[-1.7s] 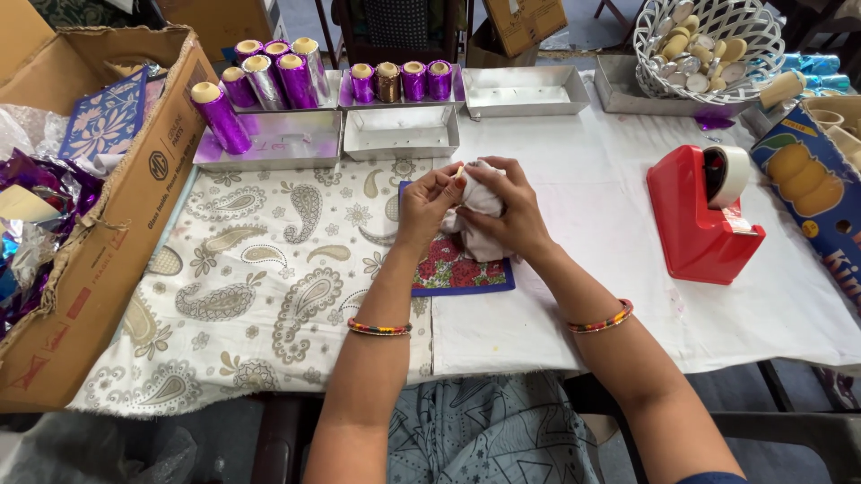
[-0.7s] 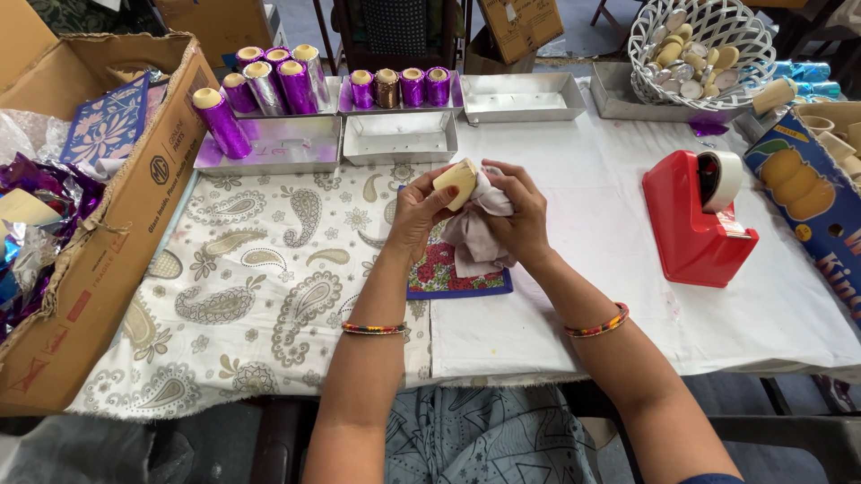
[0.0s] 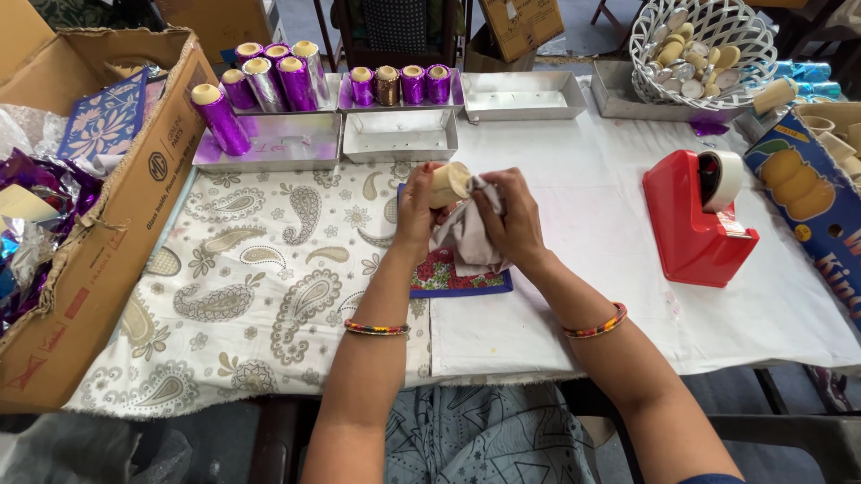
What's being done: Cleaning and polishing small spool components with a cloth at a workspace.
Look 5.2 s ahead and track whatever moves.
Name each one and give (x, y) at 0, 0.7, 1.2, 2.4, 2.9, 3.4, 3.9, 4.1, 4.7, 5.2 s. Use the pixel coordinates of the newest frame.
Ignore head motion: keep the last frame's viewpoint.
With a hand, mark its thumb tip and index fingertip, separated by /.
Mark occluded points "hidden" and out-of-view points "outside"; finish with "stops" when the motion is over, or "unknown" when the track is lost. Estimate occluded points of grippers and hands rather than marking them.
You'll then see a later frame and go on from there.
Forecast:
left hand: (423, 169)/(445, 170) (437, 171)/(451, 175) (438, 174)/(453, 179) (459, 197)/(450, 161) (470, 209)/(463, 173) (468, 205)/(451, 172) (467, 207)/(456, 157) (461, 207)/(459, 172) (472, 195)/(441, 179) (445, 173)/(442, 179)
right hand: (479, 191)/(484, 173) (475, 197)/(479, 184) (479, 191)/(484, 178) (466, 204)/(465, 186) (485, 184)/(485, 168) (479, 191)/(476, 174) (477, 192)/(474, 174) (469, 197)/(466, 180) (477, 186)/(476, 169) (461, 202)/(460, 176)

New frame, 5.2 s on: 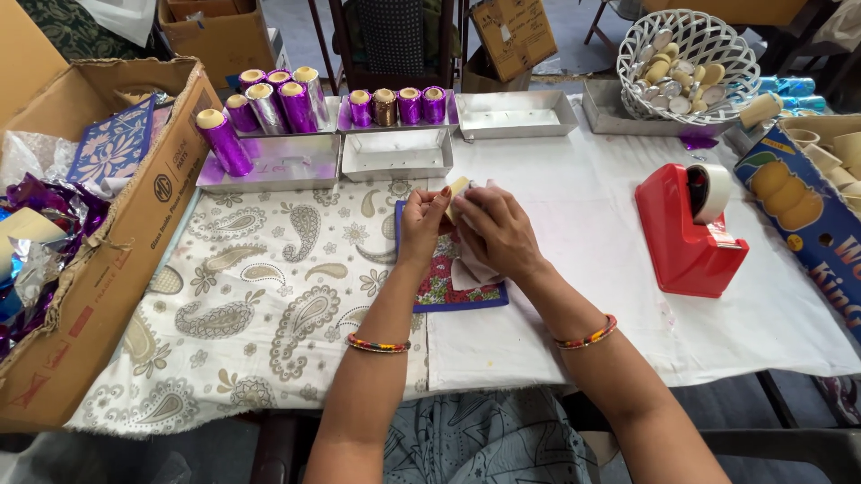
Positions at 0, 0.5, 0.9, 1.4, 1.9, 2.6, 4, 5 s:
cream cylindrical spool: (456, 195) (455, 196) (452, 209) (446, 210) (450, 206) (449, 208) stops
left hand: (444, 191)/(441, 197) (444, 195)/(446, 178) (446, 191)/(448, 192) (447, 191)/(444, 191) (438, 189)/(444, 186) (438, 187)/(447, 188) (434, 191)/(442, 193) (431, 193)/(443, 201)
right hand: (460, 219)/(459, 195) (461, 225)/(454, 204) (466, 214)/(466, 198) (459, 223)/(457, 208) (454, 232)/(449, 218) (465, 210)/(463, 196) (474, 207)/(472, 198) (459, 218)/(459, 207)

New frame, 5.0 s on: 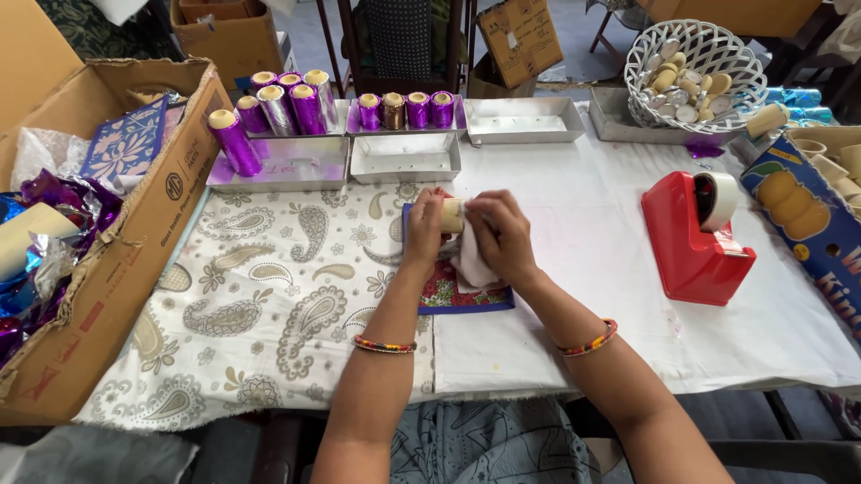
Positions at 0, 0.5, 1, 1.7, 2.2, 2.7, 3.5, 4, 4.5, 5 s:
cream cylindrical spool: (452, 215) (461, 209) (455, 221) (451, 223) (465, 210) (469, 202) (466, 204) (466, 203) (465, 204) (456, 210)
left hand: (437, 195)/(449, 203) (451, 196)/(447, 194) (442, 199)/(440, 208) (448, 199)/(453, 207) (464, 206)/(463, 213) (464, 205)/(468, 209) (465, 210)/(464, 212) (466, 214)/(460, 217) (467, 213)/(463, 217) (451, 199)/(447, 200)
right hand: (465, 220)/(466, 210) (486, 203)/(487, 192) (467, 220)/(467, 208) (449, 252)/(451, 222) (460, 235)/(473, 206) (463, 229)/(475, 200) (461, 234)/(470, 201) (462, 237)/(466, 204) (462, 235)/(470, 201) (460, 236)/(472, 197)

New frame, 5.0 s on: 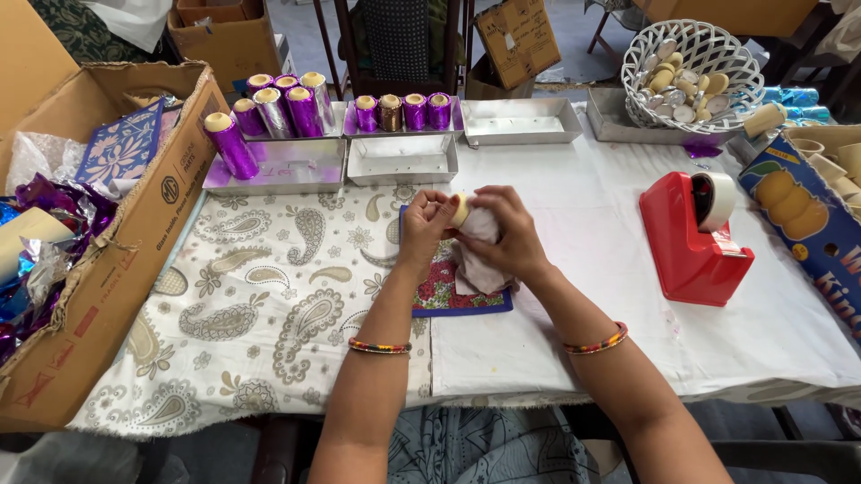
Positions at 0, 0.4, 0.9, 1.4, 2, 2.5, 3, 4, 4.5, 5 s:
cream cylindrical spool: (459, 210) (463, 207) (468, 204) (469, 209) (469, 199) (459, 199) (471, 205) stops
pale pinkish-white cloth: (479, 253) (483, 254) (484, 253) (485, 255) (484, 252) (484, 272) (489, 268) (499, 276) stops
left hand: (454, 199)/(450, 200) (454, 203)/(449, 198) (466, 214)/(464, 213) (467, 217)/(464, 217) (458, 204)/(460, 206) (450, 200)/(451, 205) (466, 212)/(467, 212) (477, 222)/(471, 222) (467, 213)/(465, 218) (473, 222)/(471, 217)
right hand: (463, 236)/(475, 197) (464, 234)/(477, 198) (467, 227)/(478, 193) (468, 235)/(472, 193) (470, 230)/(474, 190) (467, 228)/(474, 196) (472, 230)/(477, 192) (497, 206)/(484, 202) (468, 226)/(476, 185) (492, 202)/(477, 201)

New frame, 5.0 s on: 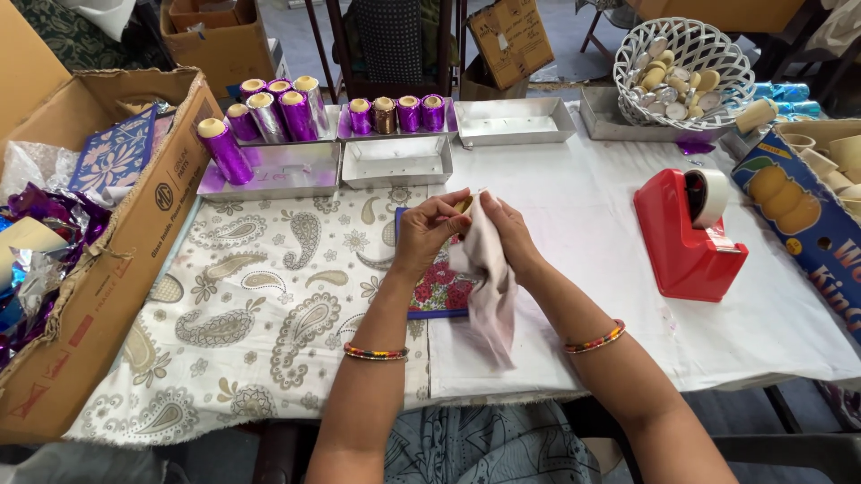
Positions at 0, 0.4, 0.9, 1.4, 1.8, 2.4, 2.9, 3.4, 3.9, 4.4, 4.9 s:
left hand: (466, 220)/(463, 216) (469, 219)/(467, 217) (448, 202)/(449, 208) (450, 204)/(456, 206) (470, 218)/(469, 217) (449, 201)/(454, 203) (456, 206)/(460, 205) (466, 216)/(466, 211) (451, 203)/(454, 200) (453, 207)/(456, 201) (467, 216)/(466, 214)
right hand: (484, 201)/(469, 199) (484, 199)/(468, 208) (453, 233)/(463, 185) (465, 223)/(469, 187) (488, 198)/(471, 208) (455, 236)/(463, 185) (463, 224)/(472, 185) (476, 209)/(471, 193) (457, 230)/(469, 183) (470, 216)/(468, 187) (487, 199)/(472, 209)

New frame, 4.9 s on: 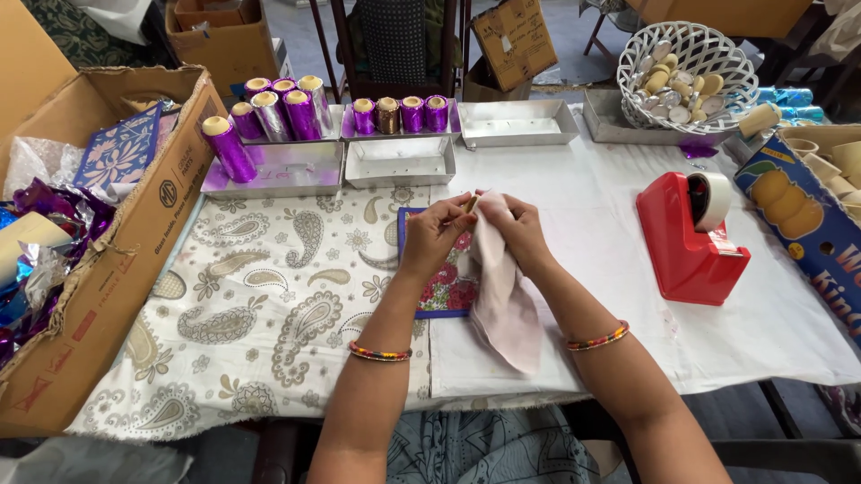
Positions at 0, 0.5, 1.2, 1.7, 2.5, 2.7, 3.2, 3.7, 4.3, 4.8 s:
left hand: (471, 218)/(470, 216) (455, 202)/(457, 210) (459, 209)/(457, 215) (465, 220)/(468, 208) (453, 205)/(457, 206) (455, 206)/(457, 205) (471, 226)/(471, 222) (451, 205)/(450, 212) (451, 209)/(452, 208) (466, 225)/(466, 222)
right hand: (490, 200)/(476, 210) (463, 227)/(473, 187) (472, 216)/(467, 192) (475, 215)/(479, 189) (463, 229)/(476, 185) (478, 212)/(475, 188) (490, 201)/(473, 215) (492, 195)/(468, 215) (458, 227)/(472, 189) (479, 204)/(476, 196)

